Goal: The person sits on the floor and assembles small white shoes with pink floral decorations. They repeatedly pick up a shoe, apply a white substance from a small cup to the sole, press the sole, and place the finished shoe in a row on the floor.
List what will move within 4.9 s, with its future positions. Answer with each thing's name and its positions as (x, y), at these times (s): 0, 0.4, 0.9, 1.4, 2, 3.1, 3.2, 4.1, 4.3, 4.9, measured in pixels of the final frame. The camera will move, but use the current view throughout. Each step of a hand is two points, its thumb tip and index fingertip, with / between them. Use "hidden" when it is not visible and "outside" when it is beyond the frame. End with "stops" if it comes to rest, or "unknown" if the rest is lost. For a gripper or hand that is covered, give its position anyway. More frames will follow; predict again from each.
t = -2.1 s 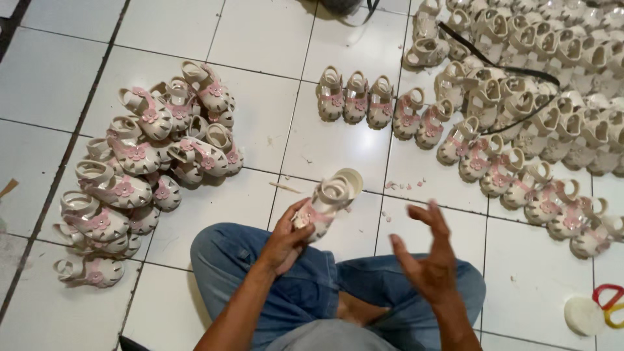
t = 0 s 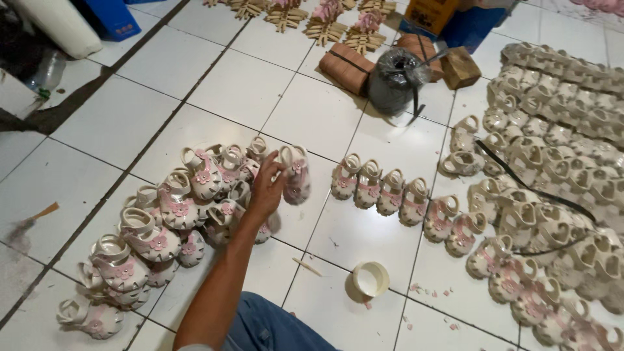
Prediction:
white sandal with pink flowers: (295, 174) (383, 337) outside outside outside (413, 319) (412, 318) (402, 339) outside outside
left hand: (292, 167)/(294, 165) (359, 308)/(365, 306) outside outside outside/(382, 336) (403, 320)/(395, 308) (404, 317)/(398, 312) (393, 334)/(385, 322) outside outside

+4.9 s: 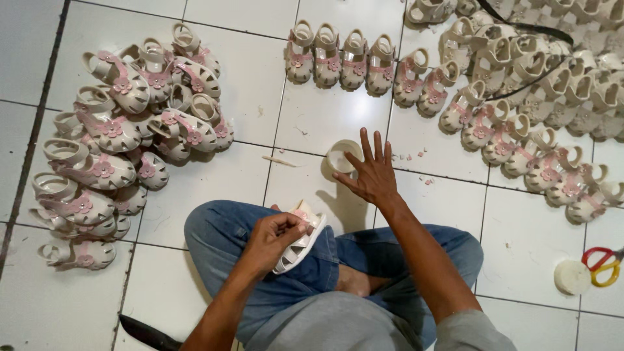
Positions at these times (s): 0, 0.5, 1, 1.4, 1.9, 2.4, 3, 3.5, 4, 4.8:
white sandal with pink flowers: (298, 237) (300, 224) (319, 245) (320, 253) (308, 265) (306, 262) (310, 266) (311, 265) (322, 263) (306, 242)
left hand: (304, 229)/(307, 229) (306, 210)/(308, 215) (335, 234)/(331, 242) (339, 245)/(336, 250) (331, 255)/(333, 257) (329, 247)/(330, 251) (330, 253)/(332, 254) (331, 246)/(333, 253) (336, 250)/(339, 254) (315, 230)/(318, 232)
right hand: (328, 174)/(341, 148) (345, 182)/(355, 177) (362, 240)/(342, 227) (363, 246)/(344, 238) (356, 259)/(336, 253) (355, 258)/(338, 249) (353, 250)/(334, 247) (360, 251)/(345, 248) (364, 250)/(346, 241) (343, 179)/(351, 171)

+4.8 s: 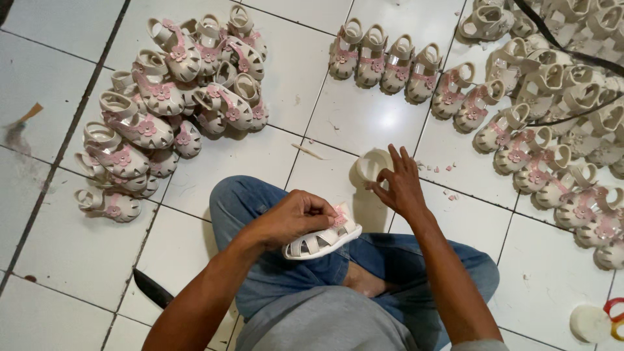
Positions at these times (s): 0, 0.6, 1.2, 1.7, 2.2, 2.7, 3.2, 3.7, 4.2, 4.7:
white sandal with pink flowers: (324, 235) (338, 239) (352, 226) (361, 228) (366, 213) (337, 201) (317, 189) (316, 184) (331, 179) (350, 197)
left hand: (334, 224)/(337, 227) (353, 228)/(354, 234) (354, 227)/(351, 210) (345, 222)/(351, 211) (342, 189)/(345, 179) (319, 170)/(329, 169) (291, 165)/(304, 160) (285, 157)/(306, 159) (304, 155)/(321, 154) (328, 173)/(338, 171)
right hand: (367, 182)/(376, 175) (381, 232)/(362, 221) (379, 226)/(399, 183) (389, 235)/(421, 200) (394, 225)/(425, 185) (386, 207)/(402, 175) (356, 181)/(372, 165) (364, 186)/(379, 176) (387, 209)/(389, 200) (381, 248)/(375, 230)

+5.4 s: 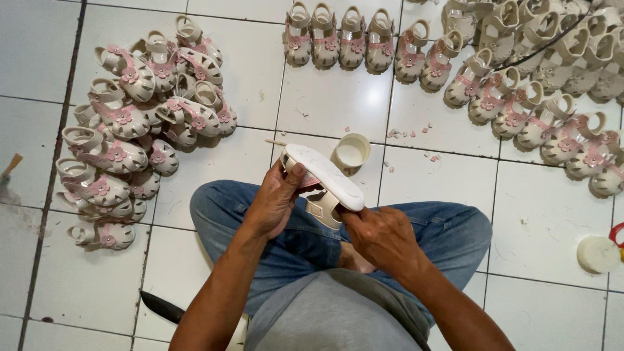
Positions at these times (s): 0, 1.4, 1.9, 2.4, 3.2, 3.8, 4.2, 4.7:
white sandal with pink flowers: (323, 183) (298, 186) (312, 183) (322, 187) (325, 191) (323, 187) (329, 185) (351, 190)
left hand: (298, 165)/(309, 155) (267, 167)/(283, 160) (282, 163)/(299, 157) (297, 169)/(307, 158) (305, 174)/(313, 161) (298, 167)/(311, 163) (295, 173)/(306, 170) (346, 235)/(351, 210)
right hand: (347, 220)/(346, 215) (356, 167)/(358, 158) (365, 229)/(351, 207) (353, 221)/(349, 216) (356, 226)/(351, 222) (360, 229)/(355, 214) (348, 208)/(358, 176) (369, 168)/(372, 152)

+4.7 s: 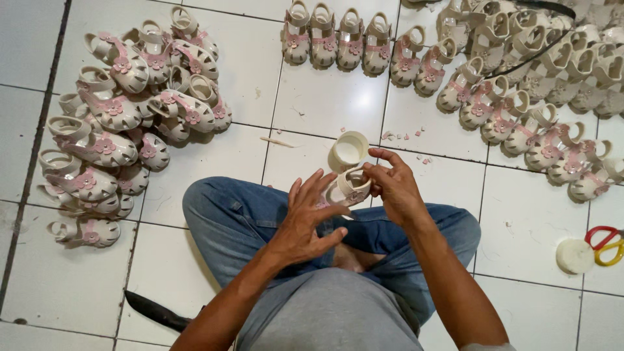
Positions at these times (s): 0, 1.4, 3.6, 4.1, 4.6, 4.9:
white sandal with pink flowers: (345, 190) (262, 37) (267, 31) stops
white sandal with pink flowers: hidden hidden (116, 51) (114, 50) (220, 80) (311, 124)
left hand: (342, 234)/(347, 210) (278, 51)/(244, 21) (184, 128)/(156, 100) (154, 64)/(118, 44) (228, 102)/(214, 76) (301, 153)/(298, 117)

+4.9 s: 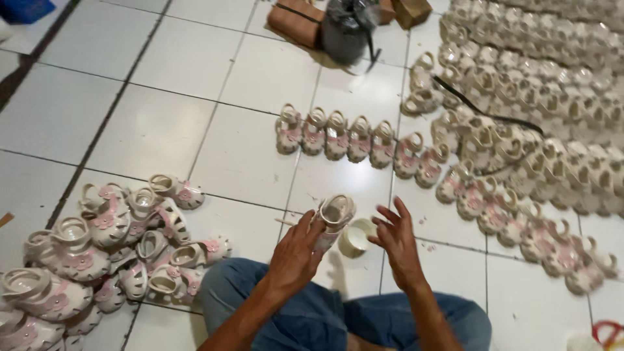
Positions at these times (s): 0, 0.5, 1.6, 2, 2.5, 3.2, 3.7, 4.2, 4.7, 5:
white sandal with pink flowers: (331, 222) (377, 284) (382, 285) (383, 295) (376, 291) (386, 283) (399, 269) (390, 281) (402, 266) (410, 261)
left hand: (320, 248)/(320, 215) (351, 263)/(377, 272) (380, 286)/(365, 256) (368, 277)/(374, 258) (377, 282)/(368, 262) (380, 288)/(367, 266) (392, 302)/(385, 273) (381, 280)/(374, 253) (394, 291)/(389, 266) (395, 295)/(393, 264)
right hand: (385, 232)/(399, 205) (419, 277)/(424, 233) (407, 284)/(428, 247) (407, 287)/(422, 243) (395, 288)/(409, 242) (398, 281)/(413, 243) (404, 271)/(425, 240) (406, 277)/(419, 242) (410, 269)/(434, 239) (415, 268)/(440, 240)

